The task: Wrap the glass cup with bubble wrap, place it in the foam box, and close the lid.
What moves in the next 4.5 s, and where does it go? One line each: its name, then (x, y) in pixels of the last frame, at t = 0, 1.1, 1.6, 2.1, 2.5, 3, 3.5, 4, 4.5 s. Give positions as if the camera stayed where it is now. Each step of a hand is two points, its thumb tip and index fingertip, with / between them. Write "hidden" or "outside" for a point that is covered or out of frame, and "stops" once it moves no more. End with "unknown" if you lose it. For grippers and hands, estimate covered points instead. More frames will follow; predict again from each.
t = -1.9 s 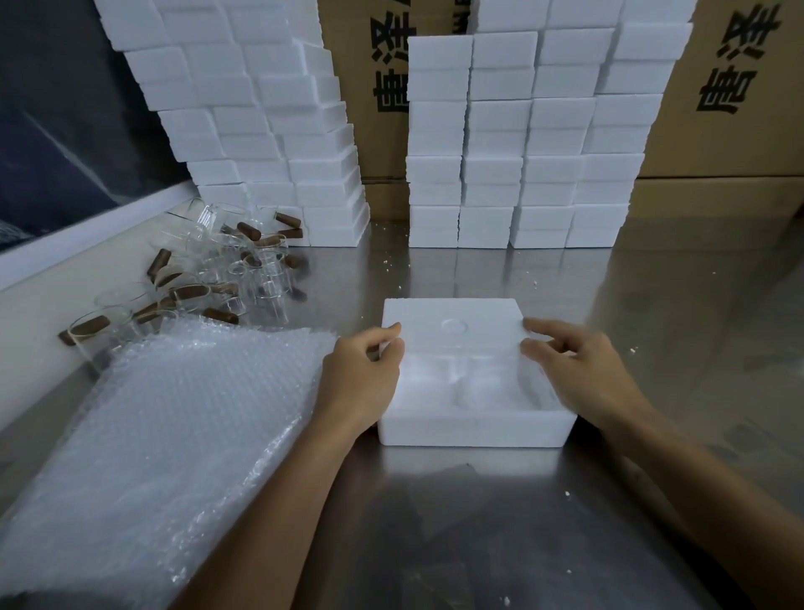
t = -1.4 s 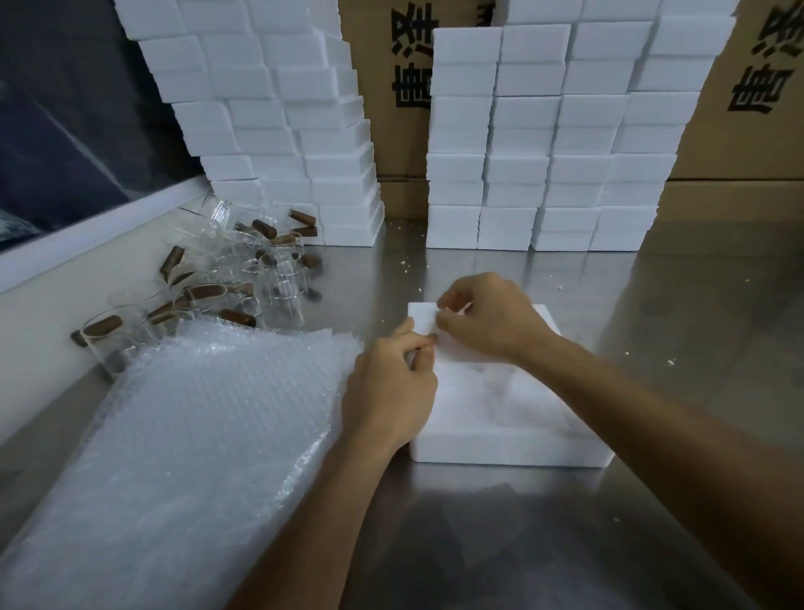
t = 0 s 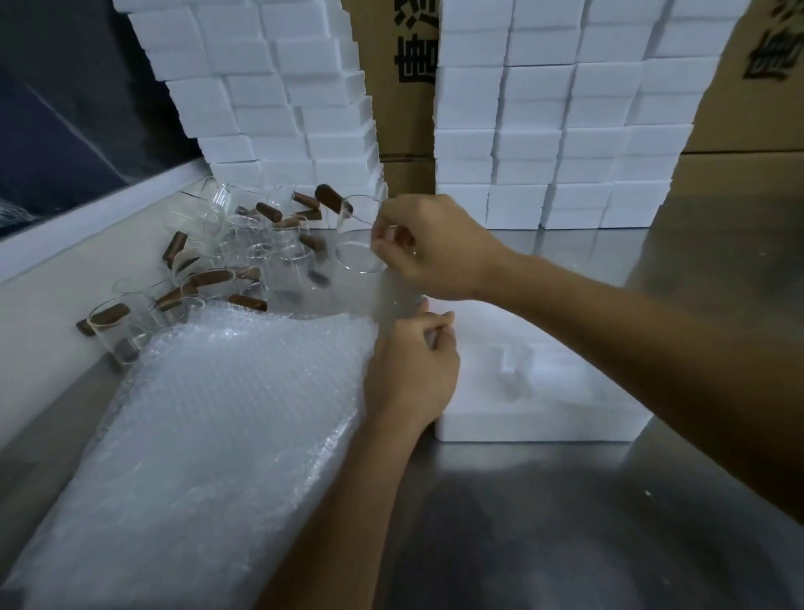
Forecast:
glass cup with wooden handle: (361, 234) (561, 324) (564, 324) (578, 318) (581, 316) (581, 313) (590, 305) (598, 301) (623, 301)
clear bubble wrap pouch: (214, 447) (214, 447) (214, 447) (214, 447) (226, 442) (234, 394) (333, 260) (442, 257) (460, 297)
left hand: (449, 319)/(453, 308) (610, 356)/(550, 260) (568, 344)/(531, 261) (404, 278)/(409, 279) (379, 346)/(335, 361) (341, 288)/(337, 288) (442, 304)/(465, 313) (430, 366)/(462, 383) (545, 364)/(489, 332)
right hand: (379, 239)/(381, 242) (609, 339)/(590, 290) (572, 369)/(606, 260) (569, 358)/(604, 283) (573, 358)/(613, 288) (572, 355)/(614, 289) (579, 350)/(626, 281) (584, 343)/(638, 283) (573, 352)/(639, 321)

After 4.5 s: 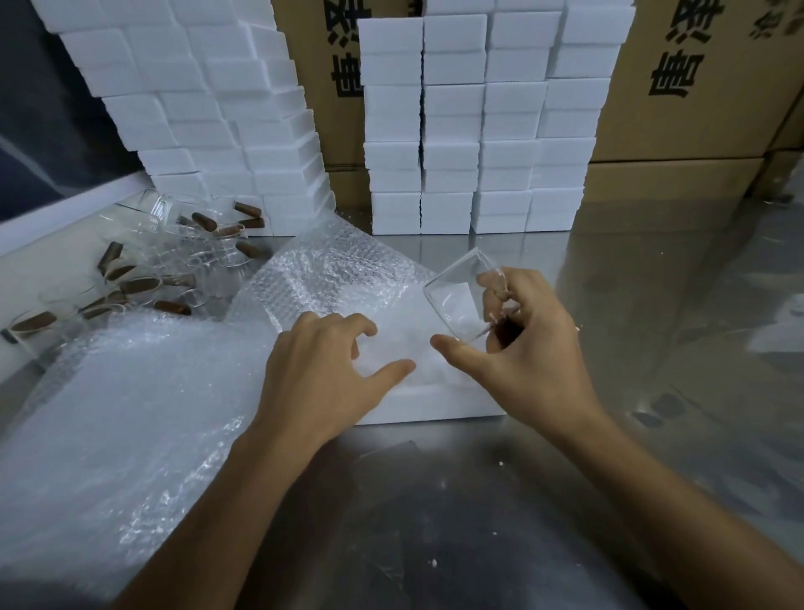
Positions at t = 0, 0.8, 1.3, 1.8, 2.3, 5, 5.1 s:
glass cup with wooden handle: (467, 296) (497, 289) (497, 284) (439, 295) (411, 319) (398, 326) (400, 323)
clear bubble wrap pouch: (345, 296) (349, 295) (356, 300) (372, 293) (385, 287) (455, 369) (457, 365)
left hand: (416, 352)/(379, 327) (402, 351)/(380, 360) (367, 302)/(363, 317) (371, 316)/(361, 308) (365, 323)/(374, 257) (410, 331)/(387, 298) (392, 317)/(408, 308)
right hand: (431, 340)/(478, 312) (460, 289)/(484, 306) (474, 274)/(486, 312) (484, 256)/(444, 284) (458, 266)/(399, 311) unknown

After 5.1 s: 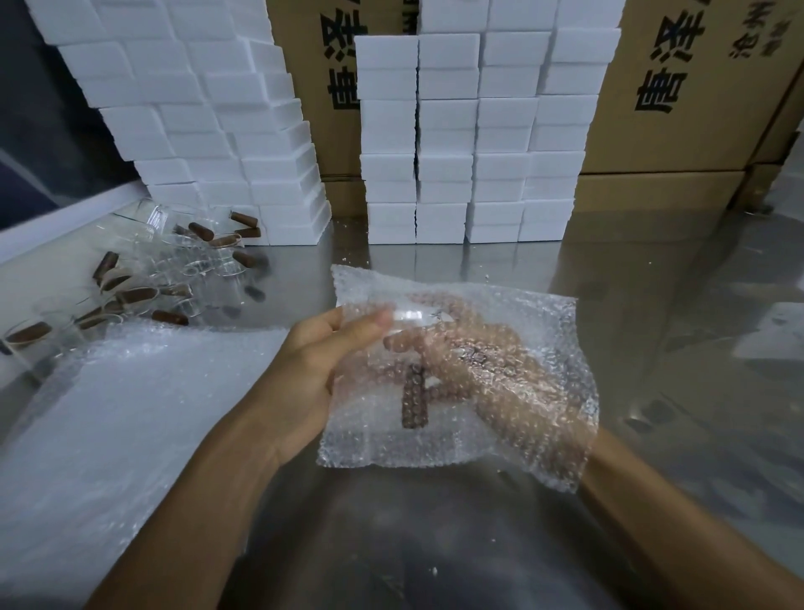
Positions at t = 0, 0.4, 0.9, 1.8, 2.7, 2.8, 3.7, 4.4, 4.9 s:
glass cup with wooden handle: (400, 335) (396, 333) (356, 331) (379, 331) (396, 350) (392, 352) (387, 351) (395, 346) (416, 363)
clear bubble wrap pouch: (459, 377) (467, 382) (413, 344) (430, 269) (434, 300) (426, 301) (390, 327) (399, 330) (416, 366)
left hand: (393, 329)/(406, 319) (427, 336)/(403, 317) (372, 303)/(377, 295) (404, 305)/(365, 285) (365, 300)/(389, 307) (352, 302)/(380, 310) (338, 286)/(365, 285) (348, 280)/(368, 274) (391, 345)/(400, 290)

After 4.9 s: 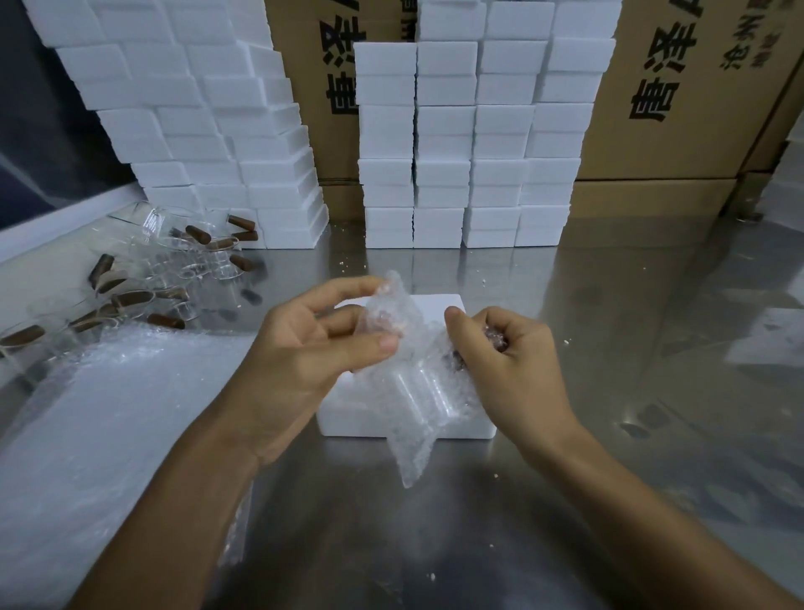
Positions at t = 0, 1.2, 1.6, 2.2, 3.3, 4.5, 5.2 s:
glass cup with wooden handle: (415, 367) (443, 352) (442, 348) (405, 338) (407, 374) (417, 339) (413, 343)
clear bubble wrap pouch: (415, 371) (446, 349) (448, 346) (409, 333) (410, 372) (422, 335) (425, 343)
left hand: (390, 349)/(400, 295) (482, 378)/(453, 317) (472, 370)/(469, 338) (443, 351)/(401, 300) (444, 413)/(428, 338) (399, 318)/(415, 310) (396, 322)/(426, 317)
right hand: (452, 308)/(471, 363) (492, 283)/(500, 328) (494, 283)/(502, 329) (444, 312)/(437, 299) (388, 384)/(432, 418) (436, 343)/(411, 320) (456, 336)/(409, 323)

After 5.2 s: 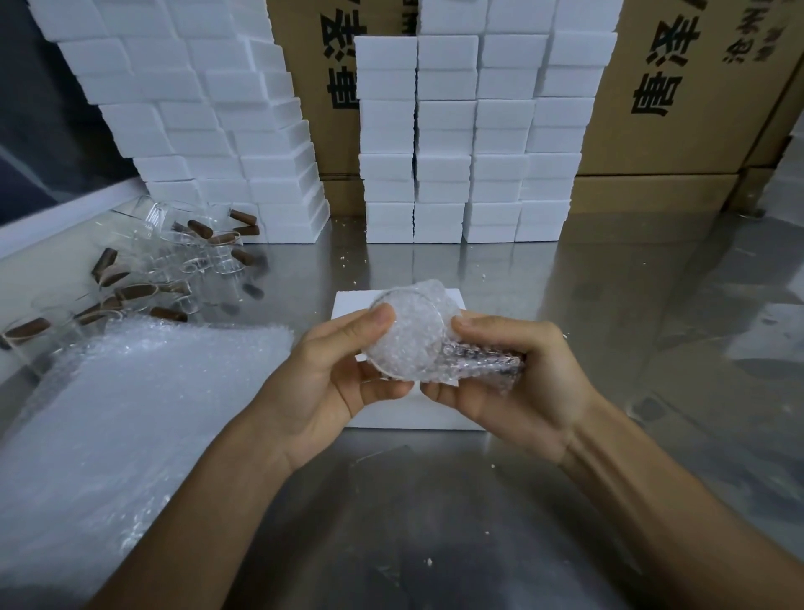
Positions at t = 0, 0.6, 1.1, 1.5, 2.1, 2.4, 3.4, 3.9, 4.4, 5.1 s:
white foam box lid: (400, 309) (400, 309) (400, 309) (400, 309) (400, 309) (400, 309) (420, 316) (427, 343) (426, 340) (416, 345)
glass cup with wooden handle: (410, 333) (392, 303) (379, 335) (369, 354) (383, 355) (384, 355) (389, 379) hidden hidden hidden
clear bubble wrap pouch: (422, 335) (399, 300) (387, 333) (380, 354) (394, 354) (396, 354) (399, 379) hidden hidden hidden
left hand: (393, 313)/(423, 309) (383, 325)/(368, 268) (404, 355)/(358, 294) (396, 377)/(353, 341) (404, 376)/(373, 327) (402, 379)/(373, 329) (324, 285)/(326, 307) (358, 320)/(350, 330) (377, 322)/(371, 296) (363, 328)/(358, 300)
right hand: (453, 328)/(407, 315) (466, 287)/(460, 295) (431, 334)/(438, 314) (423, 355)/(424, 338) (442, 354)/(440, 343) (444, 356)/(443, 343) (518, 292)/(509, 294) (518, 331)/(501, 320) (500, 320)/(493, 324) (458, 327)/(467, 302)

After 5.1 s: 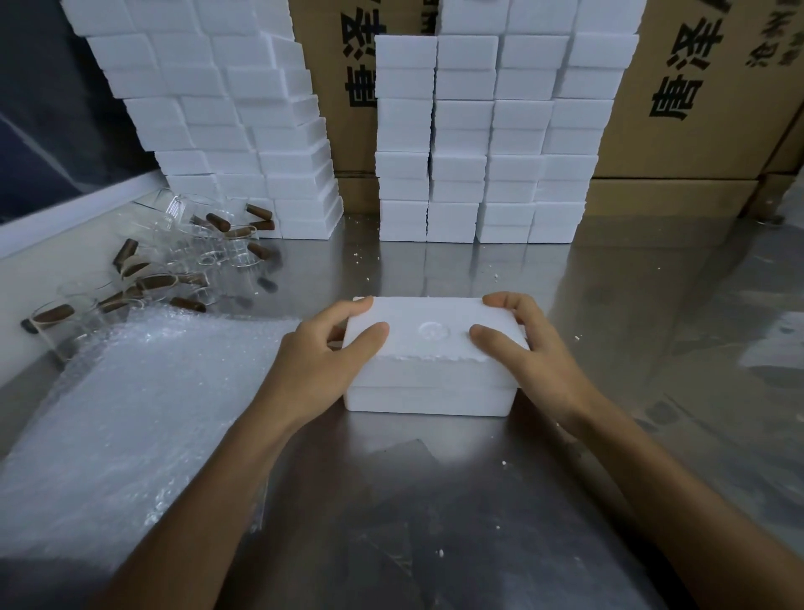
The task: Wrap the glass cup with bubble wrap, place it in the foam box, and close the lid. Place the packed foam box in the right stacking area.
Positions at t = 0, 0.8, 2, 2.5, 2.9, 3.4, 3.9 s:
white foam box base: (430, 397) (427, 397) (379, 341) (395, 241) hidden hidden hidden
white foam box lid: (432, 341) (430, 339) (391, 298) (400, 208) hidden hidden hidden
left hand: (379, 323)/(374, 296) (383, 328)/(365, 296) (404, 295)/(372, 303) (371, 306)/(383, 326) unknown
right hand: (473, 325)/(482, 300) (479, 333)/(482, 306) (404, 394)/(442, 282) (422, 297)/(443, 202) unknown

